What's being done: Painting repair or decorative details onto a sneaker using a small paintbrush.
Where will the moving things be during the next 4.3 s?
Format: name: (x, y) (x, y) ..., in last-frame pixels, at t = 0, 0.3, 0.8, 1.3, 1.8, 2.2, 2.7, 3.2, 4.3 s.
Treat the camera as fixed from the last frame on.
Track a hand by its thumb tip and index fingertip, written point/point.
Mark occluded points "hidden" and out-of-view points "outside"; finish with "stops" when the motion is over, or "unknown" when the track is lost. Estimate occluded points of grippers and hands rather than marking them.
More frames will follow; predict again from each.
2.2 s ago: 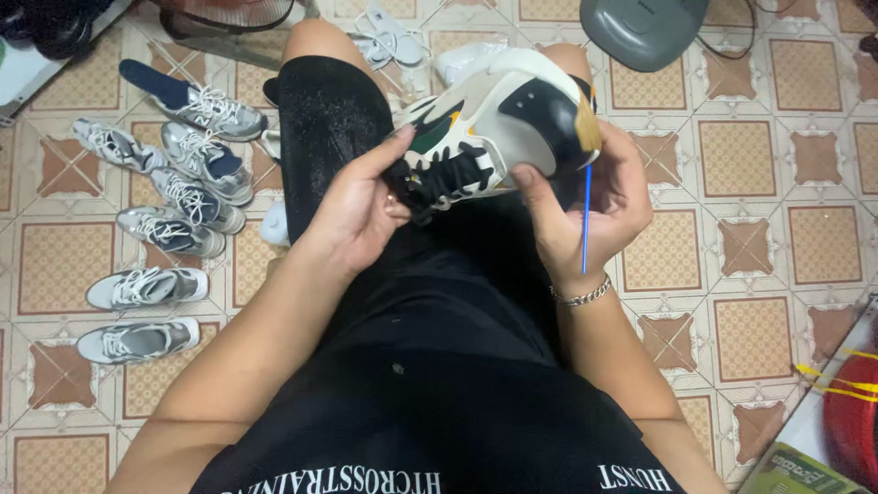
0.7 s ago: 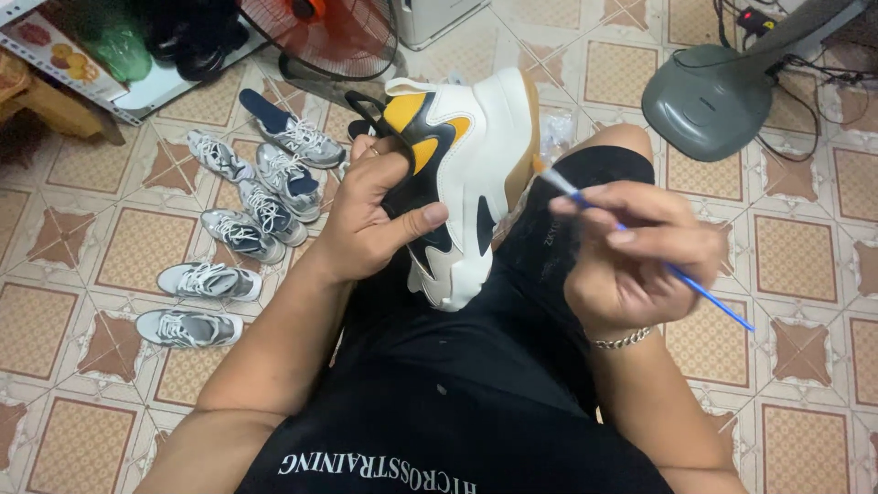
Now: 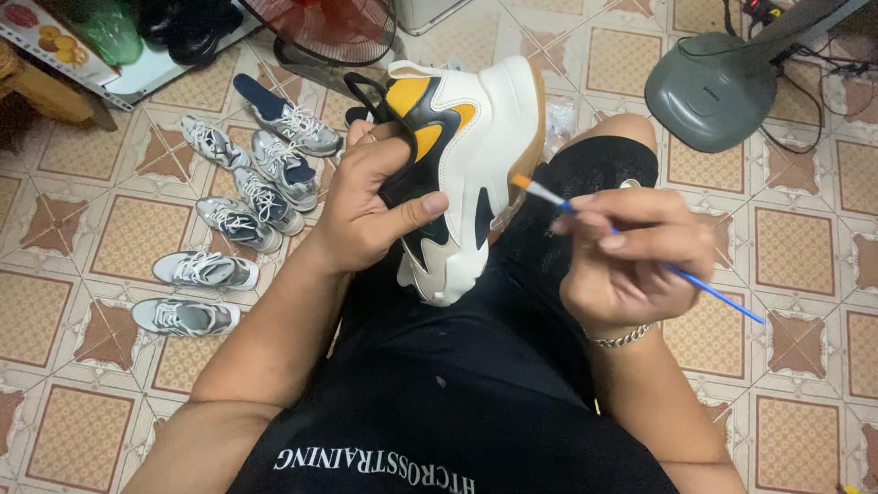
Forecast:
white, green and yellow sneaker: (460, 172) (450, 175) (424, 140) (367, 153) (394, 156) (383, 168) (371, 156) (302, 153) (542, 54)
small blue paintbrush: (637, 248) (639, 249) (669, 263) (713, 280) (674, 234) (657, 243) (648, 290) (674, 281) (759, 280)
left hand: (447, 206)/(419, 184) (440, 199)/(436, 149) (433, 191)/(427, 135) (393, 200)/(396, 173) (435, 276)/(420, 243) (433, 293)/(424, 259) (435, 257)/(424, 232) (422, 226)/(404, 183) (527, 130)/(517, 121)
right hand: (574, 209)/(612, 230) (586, 214)/(624, 233) (615, 230)/(658, 247) (677, 253)/(710, 276) (641, 200)/(674, 224) (636, 230)/(675, 243) (605, 249)/(655, 262) (644, 247)/(668, 256) (689, 259)/(767, 234)

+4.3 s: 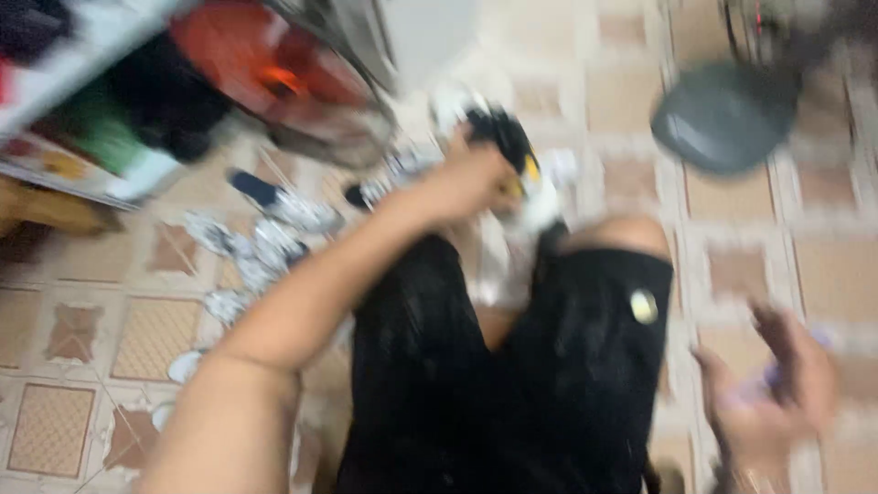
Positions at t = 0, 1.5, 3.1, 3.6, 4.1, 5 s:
white, green and yellow sneaker: (508, 158) (495, 173) stops
white, green and yellow sneaker: hidden hidden hidden hidden outside (462, 402)
small blue paintbrush: (775, 370) (729, 288) hidden hidden hidden (715, 440)
small round paint cap: (643, 306) (680, 222) hidden hidden (558, 297) (683, 416)
left hand: (512, 207)/(502, 197) (486, 170)/(479, 166) outside outside outside outside/(352, 480)
right hand: (696, 342)/(778, 317) (686, 282)/(740, 251) unknown

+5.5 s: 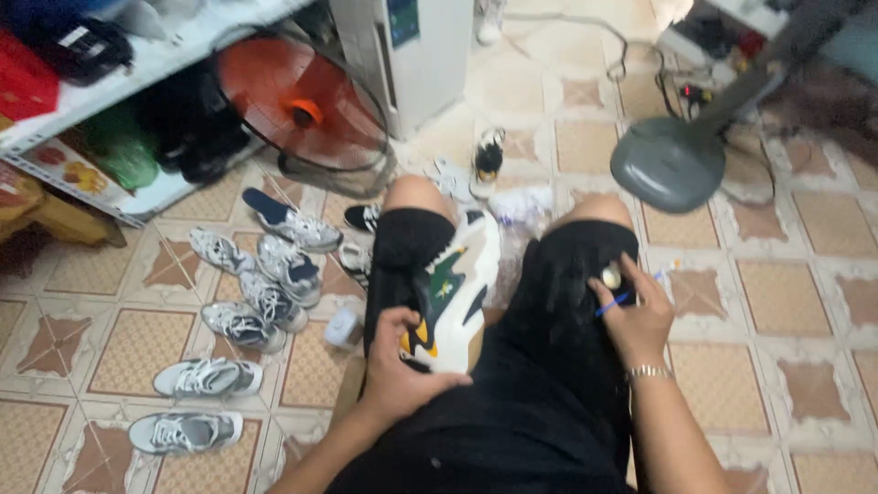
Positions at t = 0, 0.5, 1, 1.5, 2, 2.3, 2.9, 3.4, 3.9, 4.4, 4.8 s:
white, green and yellow sneaker: (453, 292) (456, 285) (484, 311) (487, 310) (495, 305) (506, 324) (509, 321) stops
small blue paintbrush: (634, 291) (658, 307) (675, 299) (664, 294) (693, 310) (618, 331) (563, 345) (570, 342) (577, 331) (583, 330) (580, 339)
left hand: (462, 373)/(413, 315) (448, 357)/(440, 318) (462, 356)/(463, 323) (466, 362)/(468, 322) (474, 366)/(461, 325) (481, 386)/(456, 352) (482, 392)/(457, 354) (483, 396)/(471, 340) (483, 402)/(473, 344) stops
right hand: (594, 284)/(623, 258) (623, 289)/(657, 264) (668, 286)/(683, 285) (646, 283)/(660, 283) (689, 300)/(698, 301) (592, 321)/(623, 324) (528, 330)/(556, 333) (531, 328)/(561, 332) (544, 317)/(573, 325) stops

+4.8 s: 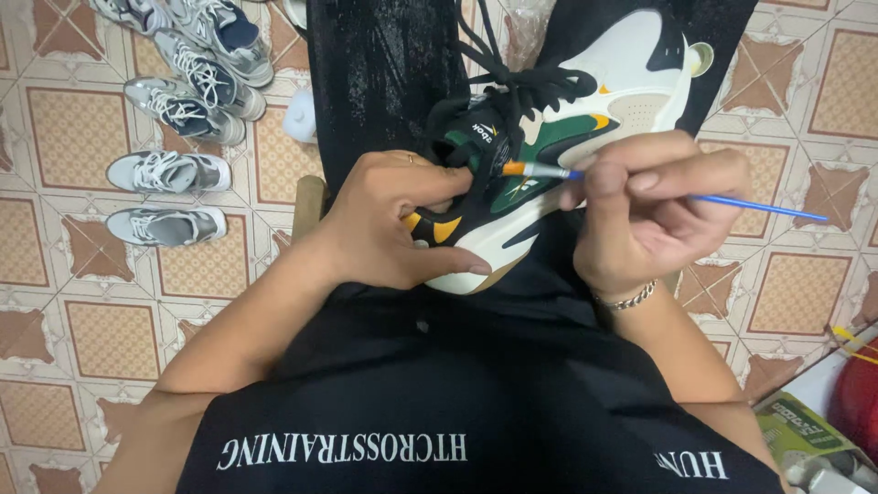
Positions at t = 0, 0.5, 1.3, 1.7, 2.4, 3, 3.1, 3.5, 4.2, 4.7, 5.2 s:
white, green and yellow sneaker: (549, 148) (543, 149) (534, 150) (524, 153) (499, 161) (504, 153) (488, 146) (484, 145) (488, 157) stops
small blue paintbrush: (664, 192) (648, 208) (614, 247) (609, 241) (591, 244) (744, 174) (826, 126) (795, 69) (611, 234) (589, 230) (591, 233)
left hand: (484, 270)/(473, 185) (481, 268)/(469, 183) (492, 259)/(473, 184) (452, 213)/(469, 178) (398, 185)/(478, 170) (411, 160)/(454, 132) (418, 150)/(448, 136) (430, 131)/(457, 140) (444, 112)/(478, 143) (451, 128)/(474, 159) (441, 131)/(476, 158)
right hand: (609, 149)/(668, 166) (588, 170)/(640, 187) (547, 202)/(588, 228) (549, 194)/(585, 216) (522, 209)/(558, 226) (695, 130)/(748, 147) (785, 88)/(844, 109) (759, 39)/(790, 52) (553, 203)/(601, 218) (523, 209)/(559, 222) (525, 204)/(565, 221)

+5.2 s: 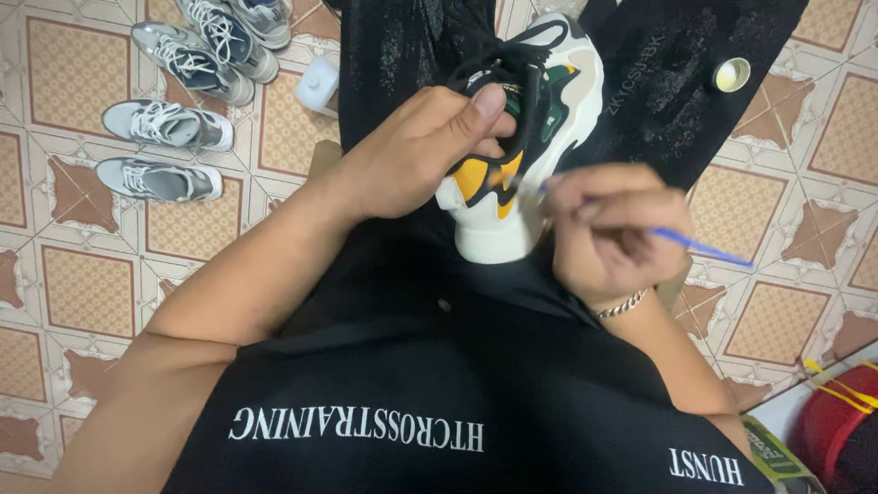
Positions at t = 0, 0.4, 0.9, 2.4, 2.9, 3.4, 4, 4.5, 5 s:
white, green and yellow sneaker: (528, 137) (526, 138) (529, 136) (552, 133) (560, 138) (572, 135) (576, 131) (578, 134) (562, 131)
small blue paintbrush: (624, 221) (620, 237) (617, 233) (613, 246) (672, 200) (701, 200) (722, 181) (700, 201) (641, 225)
left hand: (489, 96)/(508, 137) (485, 98)/(506, 140) (480, 95)/(506, 150) (440, 112)/(506, 159) (446, 142)/(494, 168) (459, 166)/(501, 179) (457, 171)/(498, 179) (441, 166)/(487, 184) (437, 147)/(482, 179)
right hand: (557, 186)/(600, 206) (557, 194)/(599, 216) (551, 200)/(592, 221) (567, 192)/(599, 221) (612, 159)/(652, 185) (633, 141)/(683, 174) (647, 136)/(691, 171) (632, 156)/(684, 180) (591, 191)/(636, 211)

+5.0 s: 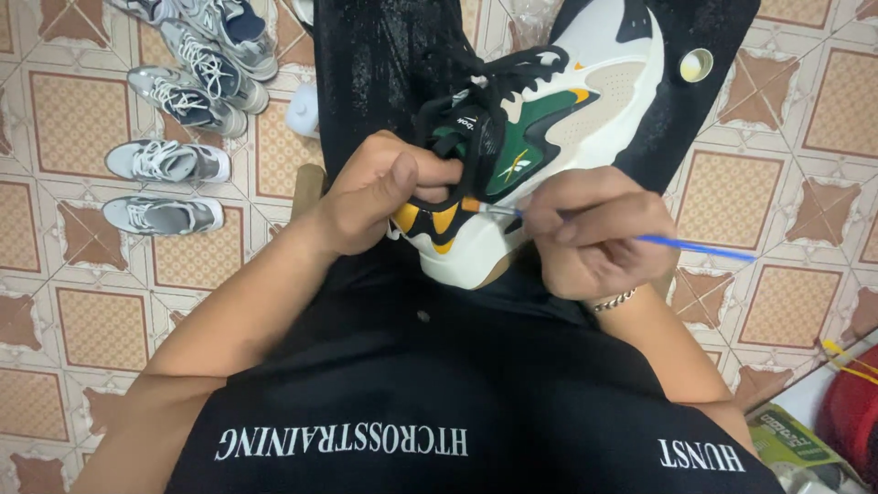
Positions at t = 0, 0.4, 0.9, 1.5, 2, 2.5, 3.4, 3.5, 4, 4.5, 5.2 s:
white, green and yellow sneaker: (528, 144) (502, 127) (514, 126) (541, 140) (546, 145) (541, 142) (525, 143) (523, 145) (529, 147) (558, 149) (563, 150)
small blue paintbrush: (609, 231) (842, 93) (805, 75) (694, 198) (680, 211) (661, 217) (670, 211) (644, 233) (659, 226) (731, 215) (787, 199)
left hand: (405, 170)/(459, 194) (419, 148)/(429, 175) (419, 146)/(432, 171) (443, 179)/(451, 198) (444, 180)/(450, 200) (441, 175)/(445, 199) (432, 169)/(441, 192) (432, 169)/(440, 194) (438, 171)/(445, 194) (454, 204)/(462, 206) (460, 221)/(465, 216)
right hand: (560, 200)/(602, 218) (813, 58)/(836, 74) (764, 44)/(783, 60) (627, 158)/(677, 180) (615, 163)/(663, 191) (607, 170)/(645, 194) (603, 175)/(638, 195) (576, 193)/(611, 213) (591, 199)/(624, 217) (669, 151)/(711, 188) (707, 147)/(748, 181)

